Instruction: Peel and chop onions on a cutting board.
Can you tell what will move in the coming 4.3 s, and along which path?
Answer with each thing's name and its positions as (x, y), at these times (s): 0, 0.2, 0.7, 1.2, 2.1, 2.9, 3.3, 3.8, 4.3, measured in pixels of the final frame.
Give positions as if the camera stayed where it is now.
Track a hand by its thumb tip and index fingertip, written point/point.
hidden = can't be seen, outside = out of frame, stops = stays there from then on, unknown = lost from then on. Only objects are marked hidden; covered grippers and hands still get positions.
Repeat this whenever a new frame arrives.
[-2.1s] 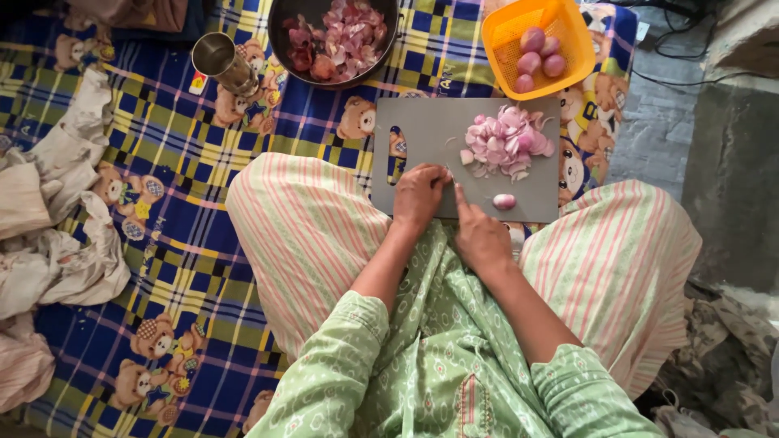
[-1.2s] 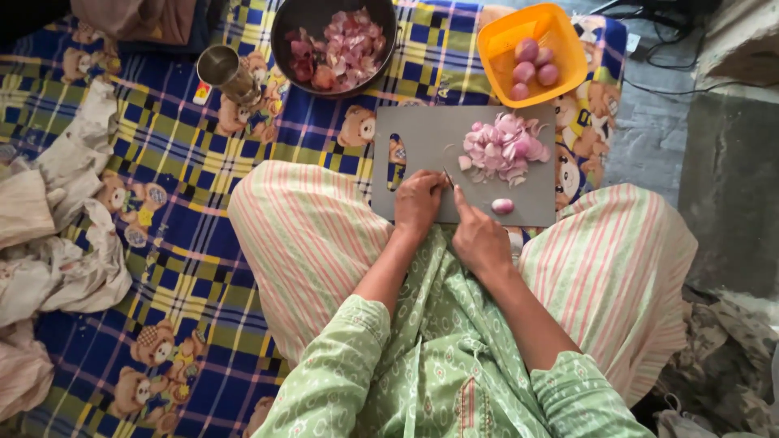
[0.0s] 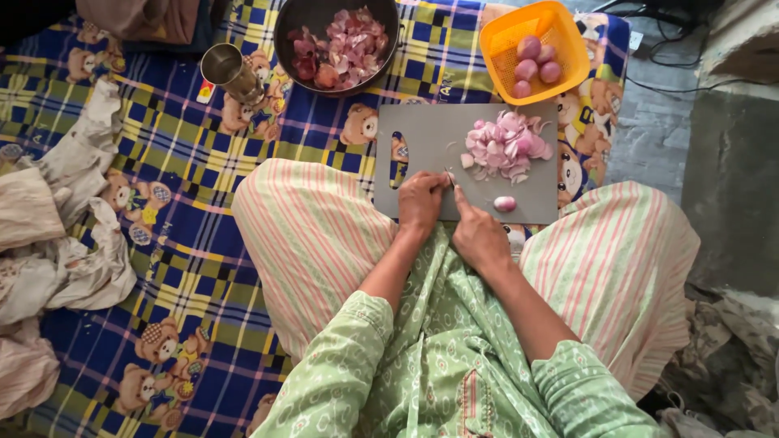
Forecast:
knife with teal handle: (453, 181) (453, 178) (450, 176) (457, 181) (449, 179) (449, 181) (451, 188) (460, 184) (502, 178)
small onion piece: (447, 179) (446, 179) (447, 178) (444, 180) (441, 181) (443, 182) (445, 179) (436, 164) hidden
left hand: (445, 179)/(445, 178) (445, 181)/(448, 177) (446, 181)/(448, 177) (445, 179)/(445, 178) (441, 183)/(445, 178) (443, 186)/(444, 174) (441, 181)/(437, 169) (433, 165)/(430, 160) (459, 153)/(455, 154)
right hand: (466, 221)/(460, 186) (466, 219)/(461, 183) (464, 222)/(458, 180) (469, 227)/(465, 188) (462, 221)/(458, 182) (464, 222)/(456, 182) (448, 220)/(462, 176) (492, 207)/(474, 186) (508, 193)/(510, 170)

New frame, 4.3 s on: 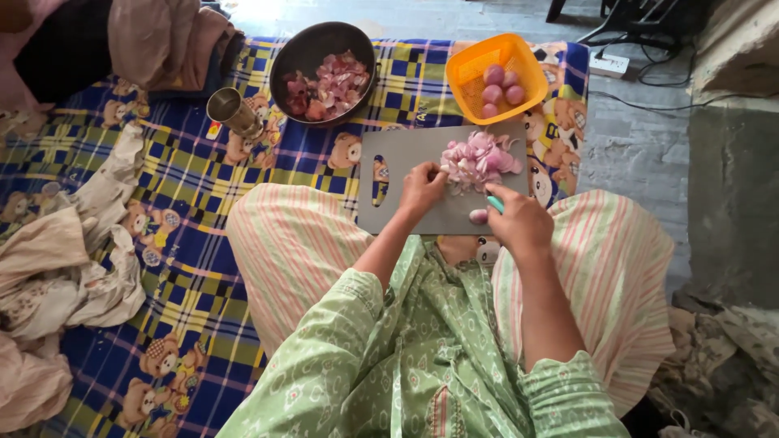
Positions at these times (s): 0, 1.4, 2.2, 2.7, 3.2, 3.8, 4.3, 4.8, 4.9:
knife with teal handle: (482, 192) (478, 182) (480, 179) (479, 180) (479, 175) (486, 175) stops
left hand: (446, 172)/(443, 173) (460, 167)/(450, 162) (449, 165)/(452, 159) (449, 156)/(453, 160) (449, 158)/(445, 154) (452, 157)/(453, 156) (453, 154)/(446, 156) (465, 164)/(464, 159) (473, 169)/(467, 161)
right hand: (488, 206)/(490, 184) (481, 199)/(488, 184) (483, 196)/(491, 182) (482, 196)/(490, 182) (481, 194)/(491, 180) (484, 189)/(492, 178) stops

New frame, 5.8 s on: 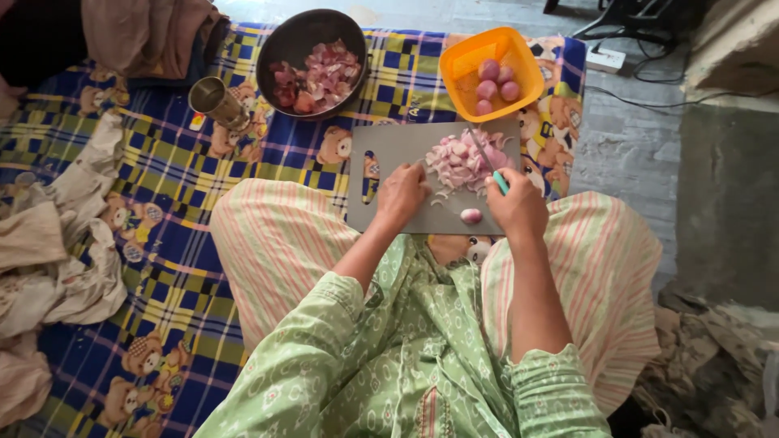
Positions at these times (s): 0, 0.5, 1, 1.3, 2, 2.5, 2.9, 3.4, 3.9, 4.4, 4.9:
knife with teal handle: (488, 163) (496, 165) (497, 156) (495, 156) (466, 186) (427, 178) (427, 176) (425, 180) (425, 171) (437, 166) (347, 80)
purple onion half: (471, 215) (471, 215) (471, 215) (468, 218) (386, 179) (402, 180) (409, 181) (408, 183) (402, 182) (404, 186) (381, 178)
left hand: (427, 185)/(421, 179) (463, 150)/(453, 153) (458, 149)/(454, 148) (474, 221)/(465, 209) (386, 177)/(405, 165) (401, 184)/(416, 170) (410, 187)/(420, 175) (409, 189)/(420, 175) (405, 185)/(419, 170) (413, 190)/(426, 171) (394, 177)/(393, 171)
right hand: (489, 178)/(498, 175) (494, 177)/(504, 173) (499, 176)/(508, 172) (494, 173)/(502, 175) (477, 205)/(480, 195) (415, 193)/(435, 194) (416, 192)/(434, 192) (417, 192)/(428, 194) (427, 185)/(434, 209) (433, 181)/(442, 203) (343, 97)/(367, 101)

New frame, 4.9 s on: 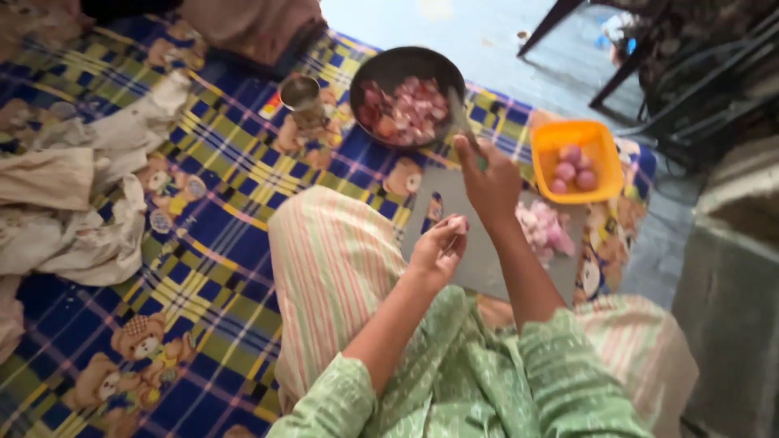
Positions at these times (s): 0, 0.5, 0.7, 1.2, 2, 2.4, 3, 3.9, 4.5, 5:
knife with teal handle: (464, 125) (435, 107) (424, 124) (430, 141) (427, 143) (433, 149) (426, 157) (429, 159) (427, 174) (464, 159)
purple onion half: (458, 224) (414, 147) (415, 144) (422, 151) (425, 165) (429, 167) (424, 171) (427, 174) (433, 175) (452, 164)
left hand: (455, 223)/(453, 216) (402, 144)/(415, 137) (405, 133)/(421, 135) (418, 140)/(438, 140) (421, 151)/(429, 157) (425, 152)/(433, 156) (421, 152)/(431, 158) (423, 156)/(431, 165) (431, 159)/(438, 164) (444, 163)/(454, 159)
right hand: (457, 140)/(469, 149) (433, 117)/(443, 127) (424, 137)/(428, 146) (420, 157)/(427, 156) (430, 154)/(432, 157) (423, 167)/(439, 166) (423, 169)/(431, 174) (423, 173)/(433, 172) (426, 178)/(439, 177) (456, 165)/(456, 166)

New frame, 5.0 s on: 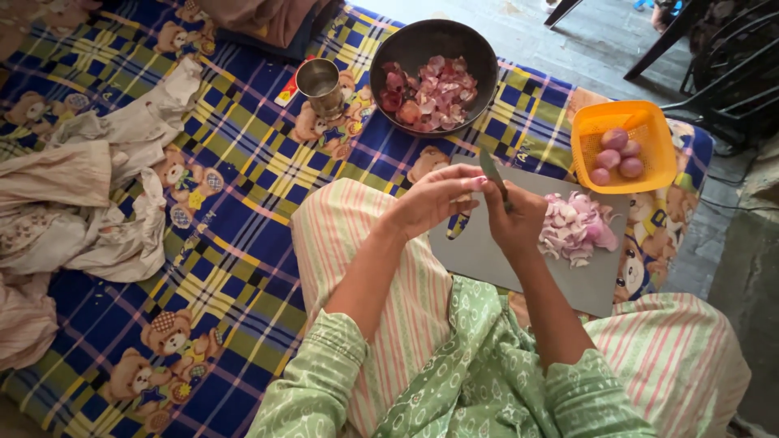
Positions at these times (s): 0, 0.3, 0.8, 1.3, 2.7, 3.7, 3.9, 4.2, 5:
knife with teal handle: (493, 175) (498, 166) (481, 179) (468, 163) (522, 245) (512, 246) stops
purple onion half: (478, 181) (476, 179) (468, 177) (443, 156) (492, 233) (501, 240) stops
left hand: (469, 179)/(480, 173) (474, 184)/(487, 169) (465, 178)/(476, 171) (429, 146)/(440, 157) (498, 236)/(498, 231) (501, 245)/(505, 237) stops
right hand: (483, 183)/(483, 182) (492, 179)/(487, 190) (475, 187)/(492, 201) (458, 167)/(473, 183) (525, 273)/(532, 258) (516, 284)/(515, 251) (516, 289)/(513, 255) (515, 290)/(513, 259) (516, 284)/(518, 249)

